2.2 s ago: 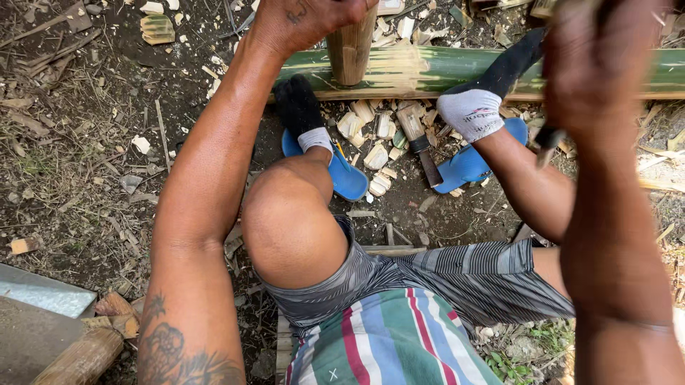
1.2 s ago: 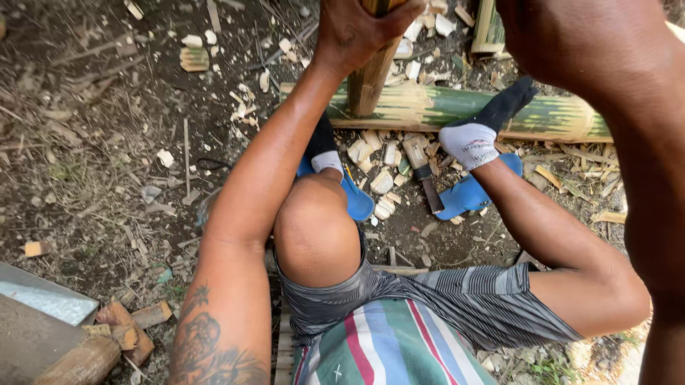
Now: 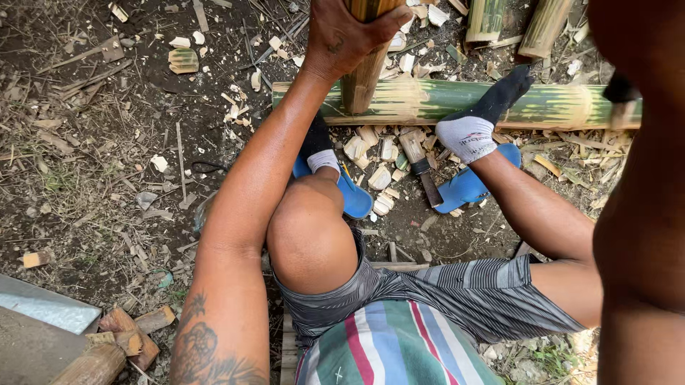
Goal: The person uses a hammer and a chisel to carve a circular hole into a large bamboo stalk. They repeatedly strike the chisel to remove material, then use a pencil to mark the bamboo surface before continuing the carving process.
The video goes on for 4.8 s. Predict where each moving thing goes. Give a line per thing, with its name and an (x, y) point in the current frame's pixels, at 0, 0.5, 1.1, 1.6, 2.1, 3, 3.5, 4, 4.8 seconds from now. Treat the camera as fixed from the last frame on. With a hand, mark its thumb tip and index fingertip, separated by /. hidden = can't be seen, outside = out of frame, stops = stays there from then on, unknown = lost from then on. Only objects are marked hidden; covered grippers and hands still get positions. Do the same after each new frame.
claw hammer: (508, 117) (417, 150) (390, 208) stops
wooden-handled chisel: (421, 167) (421, 167) (421, 167) (421, 167) (421, 167) (421, 167) (421, 167) (421, 167) (386, 121)
short hollow bamboo tube: (366, 59) (386, 176) (410, 81) (428, 72) (401, 102) (326, 87) (400, 73) hidden hidden
left hand: (404, 21)/outside (378, 229)/(413, 180) (380, 153)/(364, 33) (394, 52)/outside (418, 171)/(403, 47) (380, 129)/(383, 30) unknown

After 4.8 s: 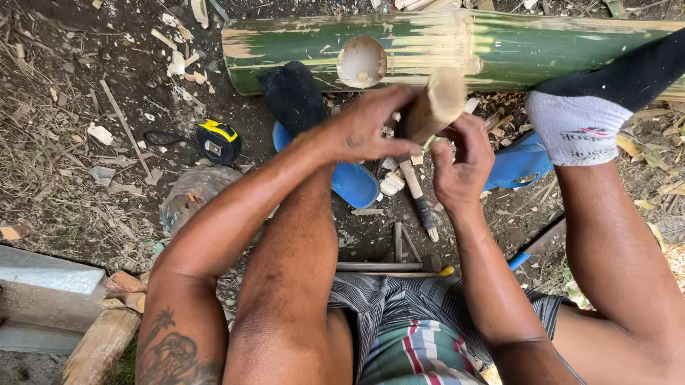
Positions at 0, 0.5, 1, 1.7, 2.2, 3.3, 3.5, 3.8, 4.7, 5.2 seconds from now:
claw hammer: (414, 188) (408, 166) (592, 88) (557, 44) (480, 41) (410, 57) (445, 54) (467, 62) (372, 34) (429, 46)
wooden-handled chisel: (430, 109) (406, 69) (380, 26) (373, 26) (361, 25) (369, 24) (371, 24) (343, 31) (339, 21) (326, 22)
right hand: (434, 141)/(446, 118) (411, 184)/(414, 178) (563, 86)/(602, 35) (558, 56)/(555, 51) (468, 34)/(474, 51) (427, 83)/(442, 65) (445, 89)/(464, 75) (467, 88)/(486, 75) (414, 72)/(419, 29) (454, 68)/(460, 27)

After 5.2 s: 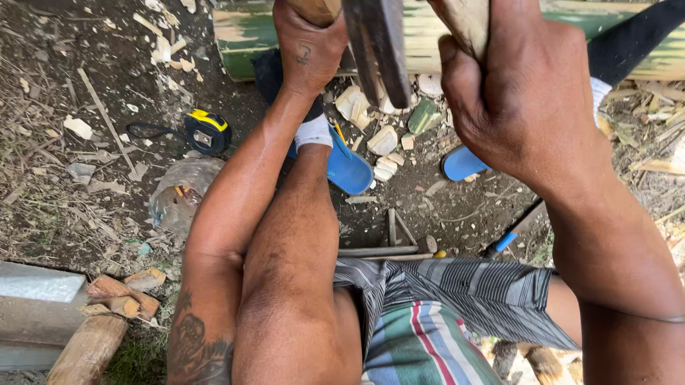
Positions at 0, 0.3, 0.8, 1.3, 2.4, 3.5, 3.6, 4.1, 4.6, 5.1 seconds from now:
claw hammer: (449, 24) (363, 24) (406, 23) (409, 24) (405, 69) (520, 76) (518, 71) (440, 27) (423, 37) (421, 50)
wooden-handled chisel: (319, 13) (321, 35) (335, 30) (363, 36) outside (393, 26) (408, 25) (395, 27) (365, 43) (309, 7)
left hand: (351, 10)/(329, 14) (359, 30)/(347, 21) (369, 30)/(355, 11) (385, 47)/(363, 24) (388, 29)/outside (416, 35)/(400, 18) (421, 36)/(409, 21) (406, 37)/(395, 13) (382, 52)/(374, 23) (353, 21)/outside
right hand: (463, 51)/(472, 9) (397, 54)/(410, 15) (410, 45)/(421, 23) (429, 66)/(448, 31) (428, 114)/(440, 93) (508, 91)/(522, 82) (508, 82)/(522, 62) (469, 57)/(478, 34) (453, 86)/(479, 52) (458, 103)/(470, 77)

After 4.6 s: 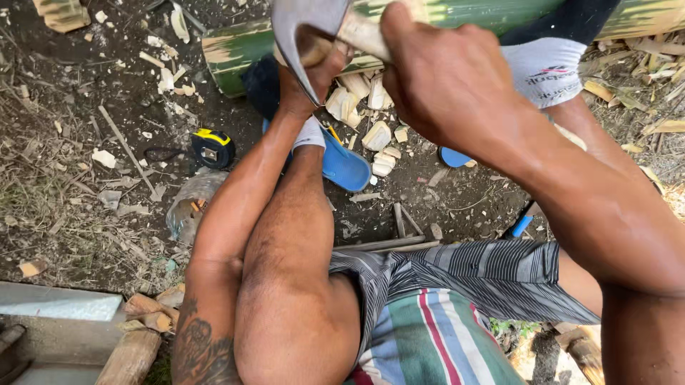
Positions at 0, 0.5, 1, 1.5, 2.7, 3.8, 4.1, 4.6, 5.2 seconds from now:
claw hammer: (362, 34) (370, 50) (382, 76) (393, 130) (424, 158) stops
wooden-handled chisel: (311, 49) (265, 28) (265, 44) (265, 59) (384, 158) (392, 143) stops
long green bamboo stalk: (449, 15) (449, 15) (449, 15) (449, 15) (444, 18) (353, 46) (349, 44) (342, 39) (329, 38)
left hand: (342, 57)/(330, 32) (317, 34)/(297, 13) (332, 56)/(312, 27) (288, 54)/(274, 32) (319, 49)/(313, 12) (317, 93)/(320, 7) (332, 95)/(343, 0) (310, 88)/outside (311, 89)/outside
right hand: (389, 73)/(404, 36) (409, 91)/(412, 63) (405, 117)/(404, 82) (404, 155)/(404, 137) (405, 161)/(407, 154) (451, 63)/outside (445, 75)/outside (383, 126)/(390, 120) (340, 136)/(351, 129)

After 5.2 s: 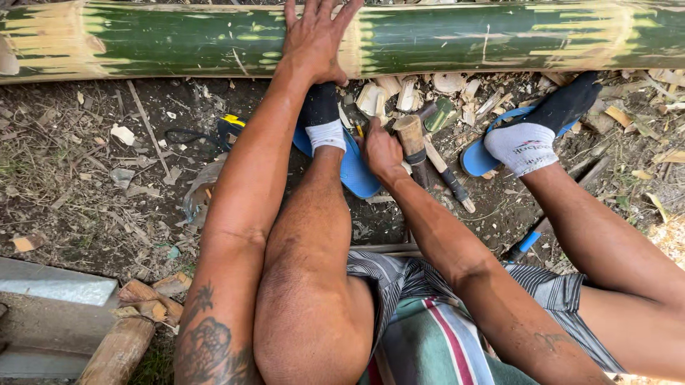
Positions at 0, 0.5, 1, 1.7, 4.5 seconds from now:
yellow pencil: (360, 130) (461, 102) (449, 83) (454, 84) (426, 83)
right hand: (358, 137)/(370, 131) (462, 100)/(467, 101) (431, 68)/(437, 62) (435, 67)/(440, 69) (418, 72)/(462, 12)

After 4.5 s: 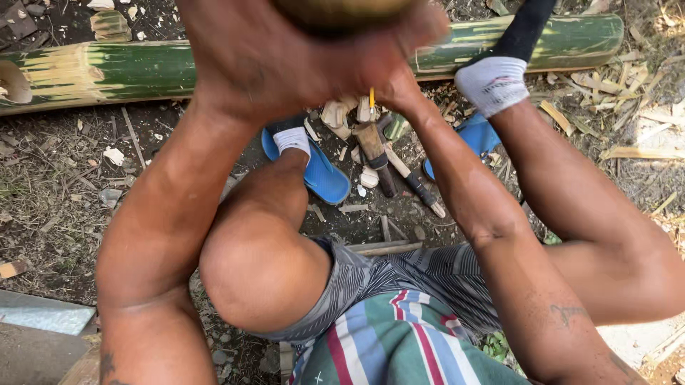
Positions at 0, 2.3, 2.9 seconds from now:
right hand: (361, 86)/(388, 40) (422, 23)/(443, 15) (391, 40)/(405, 30)

